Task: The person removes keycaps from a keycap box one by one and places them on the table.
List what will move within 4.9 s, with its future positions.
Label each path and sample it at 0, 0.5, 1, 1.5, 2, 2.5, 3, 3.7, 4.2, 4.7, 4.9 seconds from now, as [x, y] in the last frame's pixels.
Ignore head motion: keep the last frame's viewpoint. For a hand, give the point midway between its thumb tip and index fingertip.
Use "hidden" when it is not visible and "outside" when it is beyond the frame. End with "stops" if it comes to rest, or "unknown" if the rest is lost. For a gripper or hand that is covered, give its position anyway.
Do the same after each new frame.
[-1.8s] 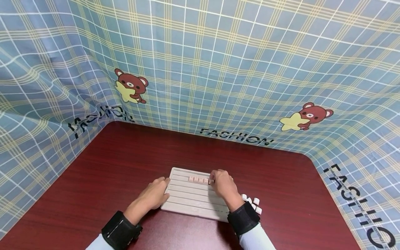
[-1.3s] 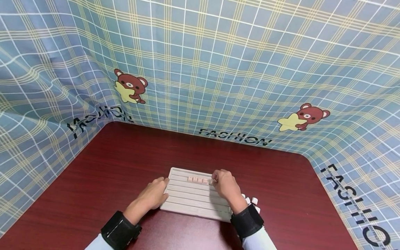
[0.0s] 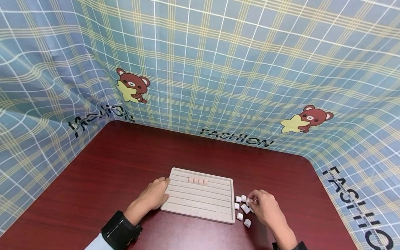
pink keycap: [249, 201] [253, 212] [252, 215] [252, 215] hidden hidden hidden hidden hidden hidden hidden
right hand: [250, 202] [255, 214] [256, 218] [254, 216] [242, 204] [215, 189] [205, 184] stops

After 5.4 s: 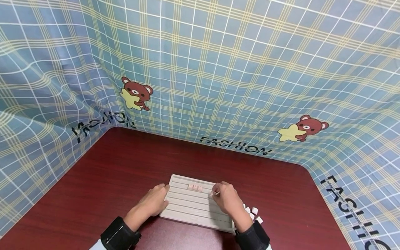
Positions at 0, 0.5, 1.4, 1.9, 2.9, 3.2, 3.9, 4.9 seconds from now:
pink keycap: [213, 194] [228, 204] [256, 217] [259, 223] [258, 227] hidden hidden [258, 229]
right hand: [214, 196] [228, 207] [256, 220] [261, 225] [258, 229] [254, 222] [225, 199] [199, 188]

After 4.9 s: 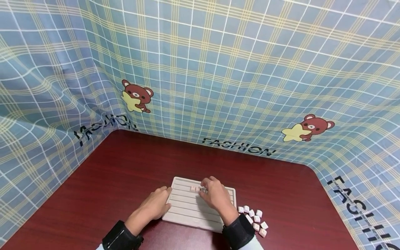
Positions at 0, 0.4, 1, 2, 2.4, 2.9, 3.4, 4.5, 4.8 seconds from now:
pink keycap: [202, 190] [202, 190] [202, 190] [203, 190] [207, 191] [213, 193] [225, 197] [254, 205] [254, 206]
right hand: [201, 191] [202, 192] [203, 193] [204, 192] [207, 194] [212, 195] [225, 200] [256, 208] [258, 210]

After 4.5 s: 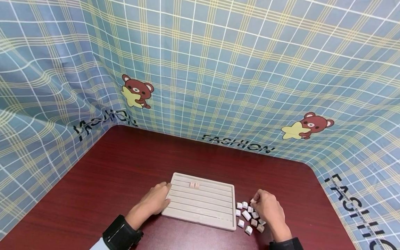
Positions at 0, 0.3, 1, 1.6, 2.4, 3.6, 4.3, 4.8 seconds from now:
right hand: [255, 204] [256, 206] [254, 205] [251, 198] [219, 188] [198, 186] stops

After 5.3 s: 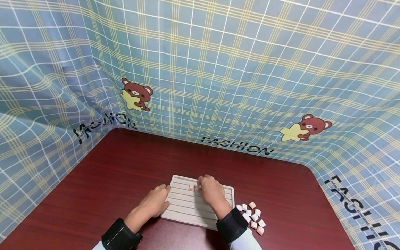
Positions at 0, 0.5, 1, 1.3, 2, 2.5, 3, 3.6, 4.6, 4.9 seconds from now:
pink keycap: [199, 187] [211, 190] [225, 193] [236, 193] [240, 197] stops
right hand: [199, 189] [211, 192] [227, 195] [237, 194] [241, 199] [241, 197] [223, 189] [194, 187] [190, 187] [190, 187]

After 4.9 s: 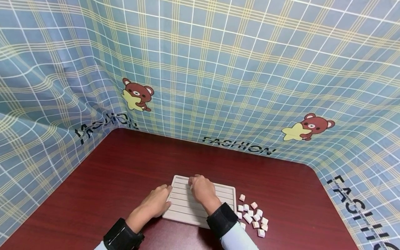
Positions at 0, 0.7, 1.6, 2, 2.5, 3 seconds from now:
pink keycap: [191, 186] [193, 187] [219, 191] [237, 194] [248, 196] [249, 198]
right hand: [192, 188] [192, 188] [219, 193] [237, 195] [249, 198] [249, 199]

